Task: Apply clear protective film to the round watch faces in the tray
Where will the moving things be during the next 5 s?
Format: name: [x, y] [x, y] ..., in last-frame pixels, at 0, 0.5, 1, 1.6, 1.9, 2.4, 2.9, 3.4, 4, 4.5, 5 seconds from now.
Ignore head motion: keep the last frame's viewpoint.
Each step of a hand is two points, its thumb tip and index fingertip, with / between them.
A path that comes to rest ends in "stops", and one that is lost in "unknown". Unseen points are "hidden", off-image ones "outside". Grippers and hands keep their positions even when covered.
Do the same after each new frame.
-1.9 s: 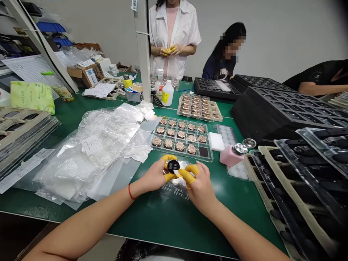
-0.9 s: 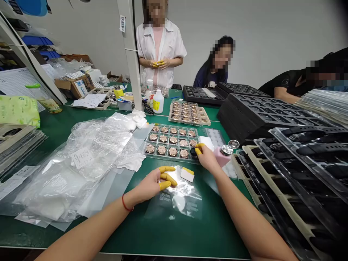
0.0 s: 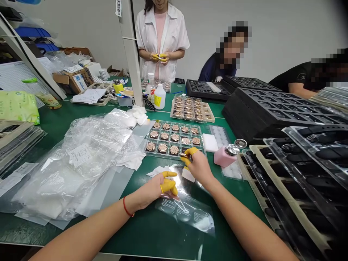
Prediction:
round rose-gold watch with black face: [185, 156] [169, 180] [178, 209] [166, 175] [167, 174] [167, 174] [167, 174] [167, 172] [164, 167] [168, 173] [168, 174]
small white wiping cloth: [158, 172] [158, 172] [158, 172] [162, 174] [162, 174] [163, 171] [169, 163] [178, 166] [174, 170] stops
clear protective film sheet with white print: [185, 210] [176, 203] [172, 243] [169, 209] [168, 207] [165, 204] [168, 201] [172, 200] [169, 193] [173, 193] [172, 194]
left hand: [178, 183]/[179, 181] [178, 189]/[176, 166] [179, 233]/[189, 204] [174, 189]/[175, 177] [171, 185]/[172, 171] [172, 186]/[173, 173] [173, 182]/[173, 169] [173, 179]/[169, 165] [169, 175]/[165, 160] [174, 182]/[172, 166] [175, 183]/[173, 166]
right hand: [183, 159]/[183, 159] [175, 176]/[172, 175] [177, 167]/[171, 164] [169, 180]/[164, 181] [169, 181]/[163, 181] [170, 179]/[164, 180] [173, 172]/[168, 171] [179, 159]/[175, 158] [180, 166]/[181, 168] [177, 166]/[178, 168] [174, 170]/[172, 171]

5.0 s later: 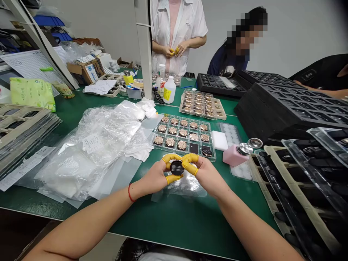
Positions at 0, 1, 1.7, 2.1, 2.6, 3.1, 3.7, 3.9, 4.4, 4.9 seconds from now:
round rose-gold watch with black face: [177, 167] [177, 168] [177, 167] [178, 169] [178, 171] [178, 170] [180, 171] [189, 149] [189, 143] [194, 148]
round rose-gold watch with black face: [182, 145] [182, 145] [182, 145] [182, 145] [182, 145] [182, 145] [182, 145] [182, 145] [182, 145] [176, 168]
small white and yellow scraper card: hidden hidden [197, 170] [199, 160] [183, 162] [178, 180] [198, 173] [206, 170] stops
clear protective film sheet with white print: [179, 187] [179, 188] [179, 191] [180, 190] [177, 194] [176, 197] [180, 197] [178, 196] [179, 193] [179, 193]
left hand: [184, 176]/[182, 160] [185, 177]/[183, 161] [184, 177]/[181, 159] [185, 179]/[183, 162] [185, 181]/[185, 165] [181, 180]/[181, 162] [185, 182]/[185, 162] [183, 178]/[181, 158] [184, 173]/[183, 175] [184, 179]/[184, 157]
right hand: [183, 163]/[181, 164] [184, 164]/[182, 165] [199, 170]/[200, 168] [202, 164]/[196, 162] [189, 164]/[182, 161] [187, 179]/[178, 180] [189, 166]/[185, 157] [190, 148]/[188, 145] [182, 146]/[184, 143] [185, 170]/[179, 169]

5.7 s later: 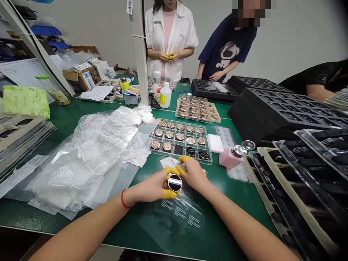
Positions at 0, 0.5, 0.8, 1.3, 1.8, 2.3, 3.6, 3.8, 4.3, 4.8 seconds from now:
round rose-gold watch with black face: [175, 183] [173, 175] [172, 171] [171, 167] [169, 167] [176, 173] stops
small white wiping cloth: [169, 162] [171, 172] [172, 179] [181, 166] stops
clear protective film sheet with white print: [176, 217] [173, 204] [168, 199] [173, 193] [174, 195] [181, 192] [178, 197] stops
left hand: [179, 197]/[182, 179] [180, 185]/[181, 173] [175, 181]/[178, 166] [177, 174]/[173, 160] [175, 171]/[170, 158] [182, 183]/[180, 166] [183, 186]/[183, 170] stops
right hand: [182, 166]/[180, 164] [175, 177]/[168, 178] [175, 181]/[167, 182] [185, 166]/[181, 161] [178, 173]/[176, 173] [184, 167]/[185, 170] [182, 171]/[181, 174] [182, 172]/[181, 174] [183, 172]/[182, 175] [189, 168]/[186, 166]

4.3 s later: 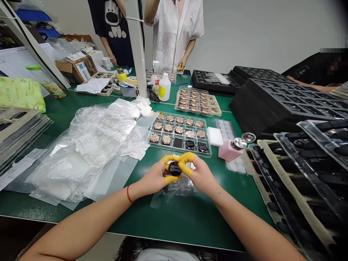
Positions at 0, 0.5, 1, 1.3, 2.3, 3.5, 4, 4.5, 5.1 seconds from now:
round rose-gold watch with black face: [175, 169] [174, 167] [173, 164] [173, 164] [172, 164] [173, 164] [177, 142] stops
round rose-gold watch with black face: [166, 140] [166, 140] [166, 140] [166, 140] [166, 140] [166, 140] [166, 140] [166, 146] [172, 174]
small white and yellow scraper card: hidden hidden [198, 162] [190, 155] [174, 175] [189, 163] [191, 161] stops
clear protective film sheet with white print: [176, 188] [177, 188] [177, 189] [176, 188] [173, 190] [180, 186] [177, 182] [178, 180] [176, 202]
left hand: [182, 178]/[181, 163] [182, 177]/[179, 161] [180, 174]/[175, 158] [180, 174]/[176, 159] [177, 173]/[176, 158] [179, 174]/[178, 158] [174, 161]/[173, 154] [169, 153]/[171, 152] [183, 185]/[187, 166]
right hand: [181, 164]/[181, 167] [187, 161]/[185, 158] [198, 160]/[199, 164] [195, 160]/[189, 158] [182, 174]/[176, 176] [184, 160]/[180, 156] [177, 137]/[176, 137] [169, 148]/[167, 146] [177, 171]/[176, 172]

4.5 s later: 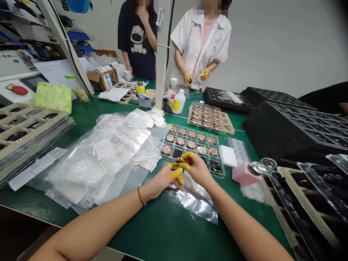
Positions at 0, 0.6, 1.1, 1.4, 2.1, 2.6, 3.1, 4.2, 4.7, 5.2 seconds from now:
round rose-gold watch with black face: [180, 160] [186, 193] [186, 192] [186, 185] [187, 187] [187, 183] [175, 163] [185, 182] stops
small white wiping cloth: [194, 179] [194, 179] [194, 179] [191, 176] [189, 182] [199, 185] [210, 186] stops
clear protective film sheet with white print: [192, 200] [196, 233] [191, 240] [193, 221] [189, 218] [186, 222] [204, 202] [205, 208] [204, 207] [204, 206]
left hand: [184, 170]/[184, 168] [198, 208]/[203, 186] [190, 211]/[196, 188] [191, 199]/[192, 183] [193, 198]/[195, 180] [193, 196]/[192, 178] [183, 174]/[178, 156] [194, 194]/[192, 174] stops
right hand: [183, 164]/[180, 161] [191, 190]/[189, 191] [201, 181]/[199, 182] [192, 175]/[190, 175] [191, 184]/[185, 182] [192, 177]/[190, 174] [200, 180]/[197, 169] [192, 177]/[191, 180] [191, 177]/[190, 180] [197, 176]/[194, 173]

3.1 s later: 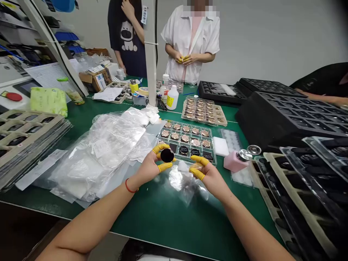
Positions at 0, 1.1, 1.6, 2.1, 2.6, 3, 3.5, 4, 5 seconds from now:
round rose-gold watch with black face: [167, 155] [177, 171] [177, 171] [177, 170] [178, 172] [177, 175] [179, 174] [178, 172] [174, 154]
small white and yellow scraper card: hidden hidden hidden hidden [197, 168] [178, 173] [181, 174] [195, 170] hidden
clear protective film sheet with white print: [185, 183] [188, 189] [187, 188] [187, 187] [183, 194] [183, 194] [183, 194] [183, 194] [167, 193]
left hand: [173, 165]/[169, 149] [184, 181]/[183, 164] [183, 180]/[182, 164] [184, 180]/[182, 164] [185, 181]/[182, 165] [185, 184]/[185, 169] [186, 185]/[185, 170] [183, 184]/[183, 168] [180, 172]/[180, 175]
right hand: [190, 169]/[188, 159] [182, 166]/[182, 169] [181, 166]/[181, 169] [187, 165]/[184, 163] [201, 170]/[201, 171] [186, 176]/[182, 175] [191, 175]/[183, 172] [200, 171]/[197, 166] [161, 147]/[162, 145]

